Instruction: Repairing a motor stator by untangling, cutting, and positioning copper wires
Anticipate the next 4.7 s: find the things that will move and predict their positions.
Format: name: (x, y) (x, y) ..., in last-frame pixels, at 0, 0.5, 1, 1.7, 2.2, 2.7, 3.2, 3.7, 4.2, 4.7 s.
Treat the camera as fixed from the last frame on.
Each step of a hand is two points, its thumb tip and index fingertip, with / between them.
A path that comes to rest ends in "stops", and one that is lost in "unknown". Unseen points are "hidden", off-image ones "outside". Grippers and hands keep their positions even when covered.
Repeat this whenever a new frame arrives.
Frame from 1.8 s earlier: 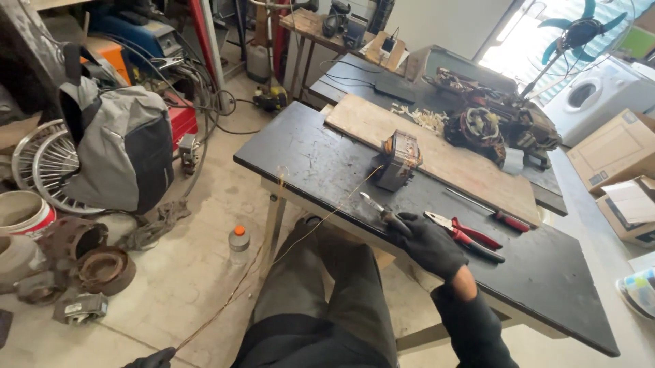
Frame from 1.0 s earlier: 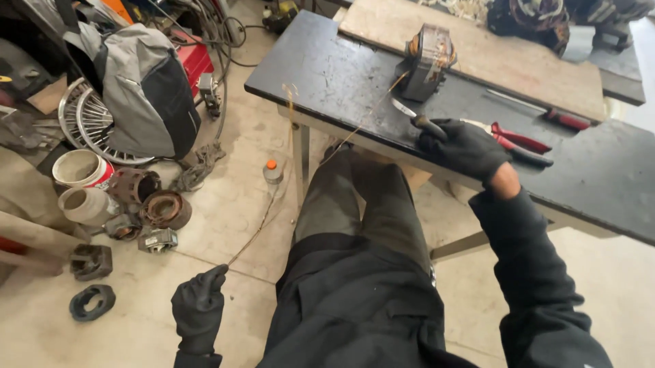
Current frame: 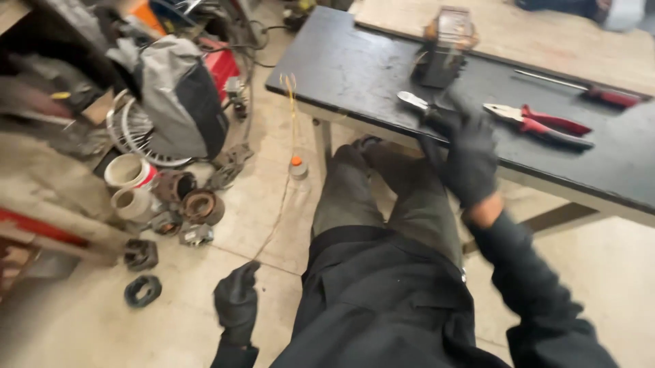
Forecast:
bundle of copper wire: (290, 174) (293, 163) (296, 149) (299, 219) (281, 231) (290, 235) (291, 227) (294, 232) (286, 230) (277, 223)
left hand: (251, 275)/(256, 263) (341, 255)/(341, 244) (310, 147)/(325, 137) (196, 168)/(209, 166) (191, 187)/(213, 182) (188, 195)/(195, 186) (169, 202)/(187, 190) (176, 204)/(186, 195) (171, 206)/(190, 195) (161, 211)/(179, 192)
right hand: (422, 135)/(438, 110) (332, 207)/(320, 202) (356, 220)/(353, 219) (386, 273)/(378, 256) (391, 275)/(386, 269) (407, 273)/(423, 276) (411, 273)/(407, 258) (404, 268)/(400, 266) (400, 267)/(403, 263) (402, 264)/(401, 235)

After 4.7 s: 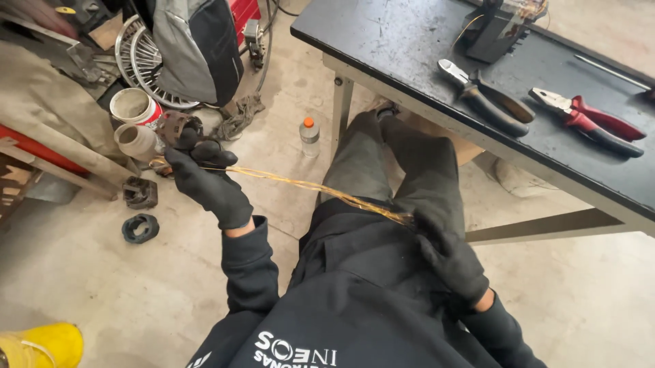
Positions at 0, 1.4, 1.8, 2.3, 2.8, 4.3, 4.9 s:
bundle of copper wire: (290, 182) (446, 120) (409, 168) (407, 156) (392, 140) (355, 153) (328, 183)
left hand: (168, 150)/(188, 133) (334, 222)/(339, 216) (424, 182)/(422, 130) (403, 198)/(408, 186) (390, 174)/(394, 138) (332, 140)/(360, 127) (292, 134)/(319, 128)
right hand: (413, 243)/(416, 213) (466, 139)/(453, 141) (419, 159)/(402, 167) (426, 135)/(410, 138) (388, 165)/(378, 163) (359, 194)/(352, 203) (358, 224)/(347, 223)

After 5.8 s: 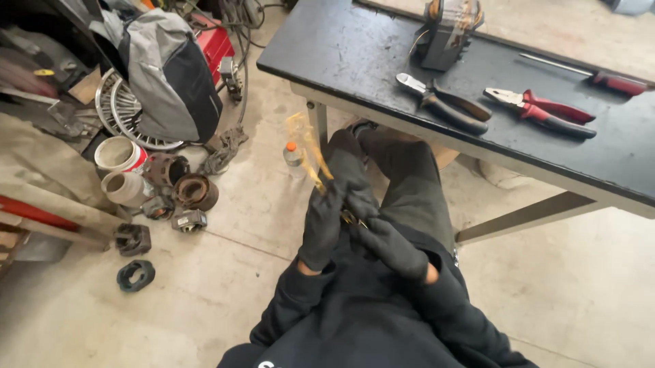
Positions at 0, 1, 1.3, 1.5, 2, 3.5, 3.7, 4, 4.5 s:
bundle of copper wire: (320, 174) (288, 191) (287, 199) (294, 199) (306, 198) (334, 178) (330, 193) (334, 201) (339, 201)
left hand: (340, 181)/(356, 187) (299, 182)/(328, 186) (306, 186)/(333, 181) (306, 187)/(331, 184) (319, 184)/(355, 188) (365, 200)/(379, 188) (322, 166)/(329, 163) (300, 165)/(327, 161) (304, 162)/(309, 156)
right hand: (352, 234)/(350, 233) (357, 252)/(360, 251) (378, 249)/(372, 227) (378, 233)/(379, 203) (370, 237)/(351, 230) (373, 222)/(371, 242) (368, 225)/(369, 220) (374, 234)/(369, 242) (378, 229)/(377, 217)

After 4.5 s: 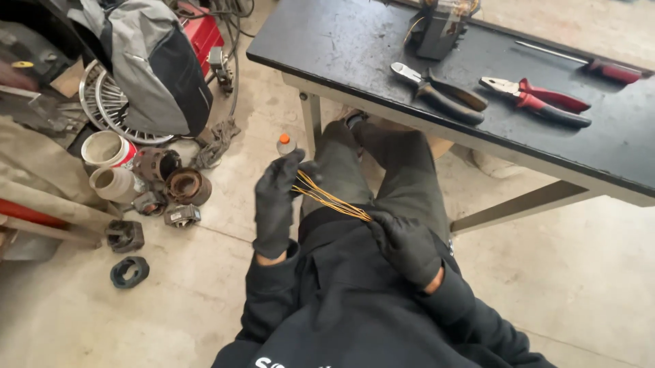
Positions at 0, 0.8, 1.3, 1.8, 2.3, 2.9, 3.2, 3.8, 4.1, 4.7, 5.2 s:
bundle of copper wire: (332, 200) (345, 202) (352, 196) (351, 219) (364, 210) (382, 240) (387, 194) (372, 205) (372, 200) (364, 225) (367, 224)
left hand: (297, 161)/(301, 155) (305, 178)/(305, 177) (314, 181)/(313, 162) (316, 237)/(317, 224) (330, 225)/(311, 219) (357, 255)/(367, 249) (348, 206)/(326, 169) (336, 206)/(325, 173) (323, 194)/(324, 177) (302, 188)/(317, 199) (324, 191)/(326, 195)
right hand: (371, 228)/(370, 216) (388, 230)/(379, 233) (396, 221)/(392, 219) (405, 229)/(397, 243) (409, 239)/(415, 247) (420, 246)/(407, 224) (431, 221)/(429, 230) (425, 231)/(422, 248) (421, 233)/(418, 250) (403, 245)/(403, 263) (406, 240)/(397, 223)

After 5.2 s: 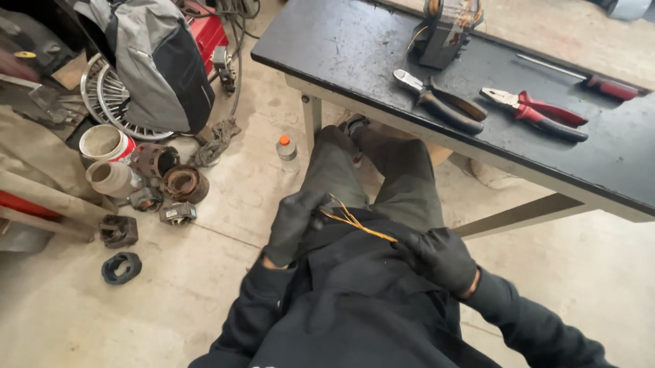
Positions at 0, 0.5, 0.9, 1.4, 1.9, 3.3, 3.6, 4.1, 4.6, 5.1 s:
bundle of copper wire: (364, 228) (371, 237) (374, 238) (371, 250) (371, 245) (394, 237) (402, 258) (395, 253) (387, 243) (381, 236)
left hand: (322, 195)/(324, 199) (342, 226)/(333, 208) (340, 227)/(343, 216) (333, 243)/(339, 253) (348, 236)/(350, 219) (383, 245)/(394, 233) (389, 258)/(398, 260) (382, 256)/(388, 254) (383, 253)/(386, 252) (378, 246)/(383, 244)
right hand: (403, 245)/(394, 228) (405, 249)/(405, 261) (410, 253)/(400, 239) (423, 252)/(406, 231) (411, 254)/(406, 269) (418, 238)/(404, 240) (422, 226)/(419, 238) (417, 244)/(415, 250) (411, 255)/(414, 254) (411, 257)/(421, 253)

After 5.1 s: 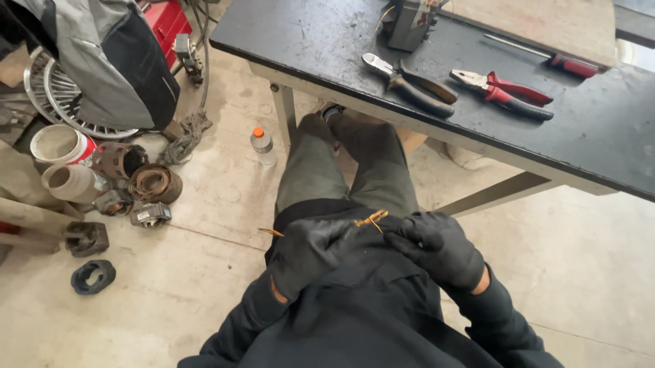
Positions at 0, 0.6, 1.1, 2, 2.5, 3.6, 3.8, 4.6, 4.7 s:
bundle of copper wire: (357, 224) (359, 251) (341, 230) (364, 228) (369, 232) (379, 235) (371, 232) (372, 243) (374, 246)
left hand: (354, 235)/(360, 233) (361, 259)/(356, 265) (360, 232)/(353, 235) (353, 212)/(355, 220) (316, 209)/(322, 219) (361, 240)/(379, 258) (359, 240)/(376, 258) (357, 245)/(371, 263) (357, 248)/(372, 266)
right hand: (388, 244)/(397, 239) (397, 229)/(405, 225) (381, 210)/(384, 198) (369, 216)/(364, 213) (377, 214)/(372, 211) (385, 225)/(385, 220) (385, 231)/(386, 222) (385, 246)/(384, 228) (384, 240)/(388, 223)

